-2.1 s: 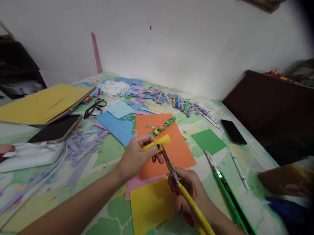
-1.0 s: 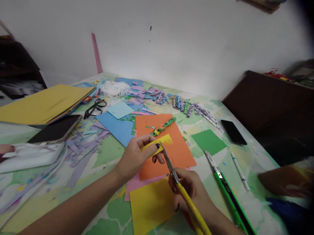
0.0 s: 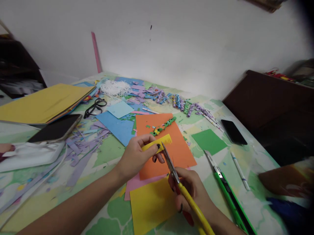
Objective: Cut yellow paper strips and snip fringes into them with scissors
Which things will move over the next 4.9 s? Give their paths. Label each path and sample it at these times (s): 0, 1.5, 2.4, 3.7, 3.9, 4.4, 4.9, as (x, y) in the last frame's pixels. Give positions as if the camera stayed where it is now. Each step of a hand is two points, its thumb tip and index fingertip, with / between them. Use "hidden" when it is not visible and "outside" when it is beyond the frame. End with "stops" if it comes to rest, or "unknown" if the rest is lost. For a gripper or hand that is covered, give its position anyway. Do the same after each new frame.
right hand: (175, 213)/(177, 192) (172, 215)/(176, 191) (164, 211)/(176, 192) (168, 217)/(178, 194) (169, 215)/(176, 193) (164, 214)/(175, 192) (164, 207)/(176, 192)

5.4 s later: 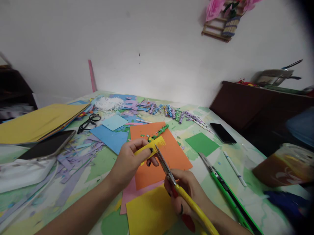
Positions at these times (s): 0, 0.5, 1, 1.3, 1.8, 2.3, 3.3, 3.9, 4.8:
right hand: (167, 209)/(172, 194) (166, 216)/(174, 196) (162, 215)/(176, 195) (161, 213)/(175, 196) (164, 215)/(175, 195) (164, 216)/(175, 195) (159, 214)/(175, 196) (163, 211)/(174, 196) (171, 207)/(174, 196)

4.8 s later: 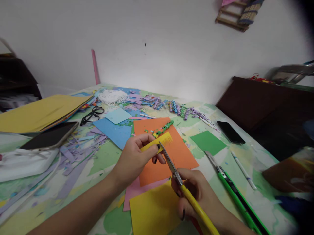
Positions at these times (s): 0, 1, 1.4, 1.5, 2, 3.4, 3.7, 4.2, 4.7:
right hand: (183, 213)/(181, 197) (177, 218)/(182, 197) (176, 216)/(182, 196) (177, 219)/(182, 196) (183, 217)/(181, 197) (167, 218)/(183, 196) (167, 218)/(183, 196) (187, 218)/(182, 196) (181, 216)/(182, 196)

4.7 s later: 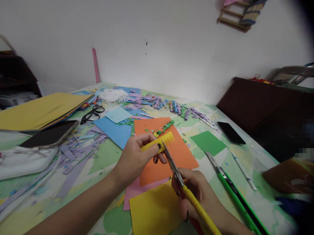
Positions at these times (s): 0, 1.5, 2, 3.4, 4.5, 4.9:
right hand: (182, 217)/(183, 197) (173, 219)/(182, 196) (182, 220)/(181, 196) (193, 218)/(181, 195) (175, 216)/(183, 197) (190, 216)/(181, 195)

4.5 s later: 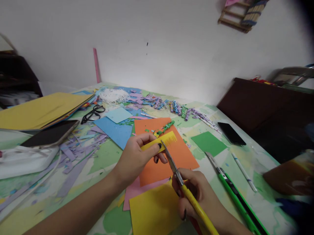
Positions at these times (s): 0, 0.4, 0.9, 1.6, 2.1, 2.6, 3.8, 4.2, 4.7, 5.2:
right hand: (175, 216)/(183, 197) (191, 217)/(181, 196) (180, 220)/(182, 196) (173, 216)/(182, 196) (184, 219)/(181, 196) (178, 217)/(181, 196) (188, 219)/(182, 197) (175, 219)/(183, 196) (173, 214)/(182, 197) (173, 214)/(182, 197)

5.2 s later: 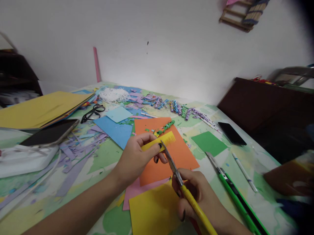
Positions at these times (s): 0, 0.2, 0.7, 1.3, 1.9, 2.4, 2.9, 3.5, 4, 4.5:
right hand: (173, 215)/(182, 197) (176, 215)/(183, 195) (196, 220)/(182, 197) (190, 218)/(182, 195) (173, 218)/(182, 196) (194, 220)/(181, 196) (175, 217)/(182, 196) (168, 215)/(182, 195) (182, 221)/(182, 196) (167, 217)/(181, 195)

